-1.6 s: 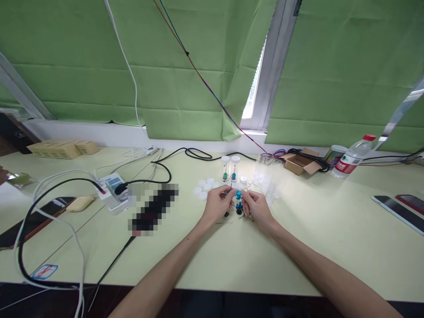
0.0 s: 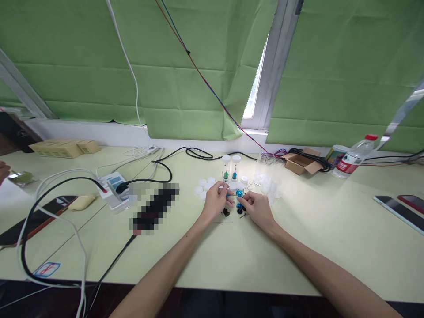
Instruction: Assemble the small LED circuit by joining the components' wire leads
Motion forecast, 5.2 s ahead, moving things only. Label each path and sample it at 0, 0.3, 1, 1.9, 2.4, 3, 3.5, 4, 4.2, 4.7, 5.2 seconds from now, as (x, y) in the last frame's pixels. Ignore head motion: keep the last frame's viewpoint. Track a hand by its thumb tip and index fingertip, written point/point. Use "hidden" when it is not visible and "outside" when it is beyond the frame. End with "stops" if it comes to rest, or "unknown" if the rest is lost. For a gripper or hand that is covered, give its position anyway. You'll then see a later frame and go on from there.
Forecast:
black component with wire leads: (240, 211) (240, 211) (240, 211) (244, 208) (255, 196) (255, 196) (255, 196) hidden hidden hidden hidden
left hand: (230, 184)/(229, 188) (232, 184)/(230, 190) (234, 187)/(232, 192) (229, 184)/(224, 185) (229, 183)/(227, 185) (232, 186)/(230, 189) (233, 187)/(231, 189) (235, 189)/(232, 192) (235, 190)/(233, 193) (236, 191)/(235, 193) (237, 194)/(236, 195)
right hand: (239, 197)/(245, 206) (237, 199)/(241, 207) (240, 194)/(241, 202) (236, 206)/(233, 201) (239, 203)/(240, 208) (237, 210)/(233, 209) (238, 209)/(235, 211) (238, 199)/(236, 201) (238, 198)/(237, 198) (236, 199)/(237, 200) (235, 199)/(238, 199)

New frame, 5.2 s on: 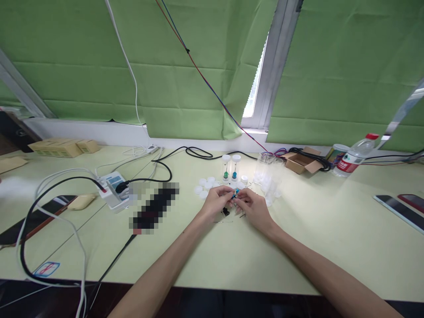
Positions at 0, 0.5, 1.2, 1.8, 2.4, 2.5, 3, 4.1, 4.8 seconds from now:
blue component with wire leads: hidden hidden (238, 203) hidden hidden hidden hidden (239, 197) (239, 192)
right hand: (235, 199)/(238, 199) (235, 199)/(238, 200) (238, 194)/(239, 198) (239, 195)/(239, 197) (236, 198)/(238, 195) (235, 199)/(237, 195) (237, 197)/(239, 195) (241, 192)/(240, 196) (239, 194)/(239, 192)

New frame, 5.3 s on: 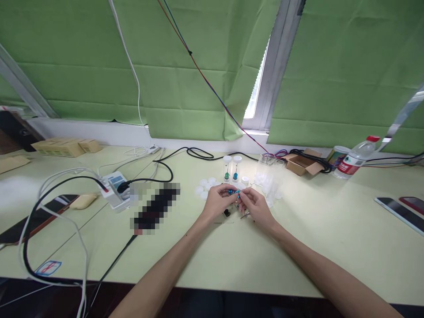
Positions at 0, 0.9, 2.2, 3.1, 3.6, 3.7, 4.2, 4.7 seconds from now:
blue component with wire leads: (238, 193) (240, 205) stops
right hand: (242, 194)/(240, 197) (244, 191)/(242, 204) (244, 190)/(242, 206) (243, 191)/(242, 204) (241, 193)/(240, 200) (241, 193)/(240, 199) (242, 192)/(242, 204) (241, 193)/(240, 201)

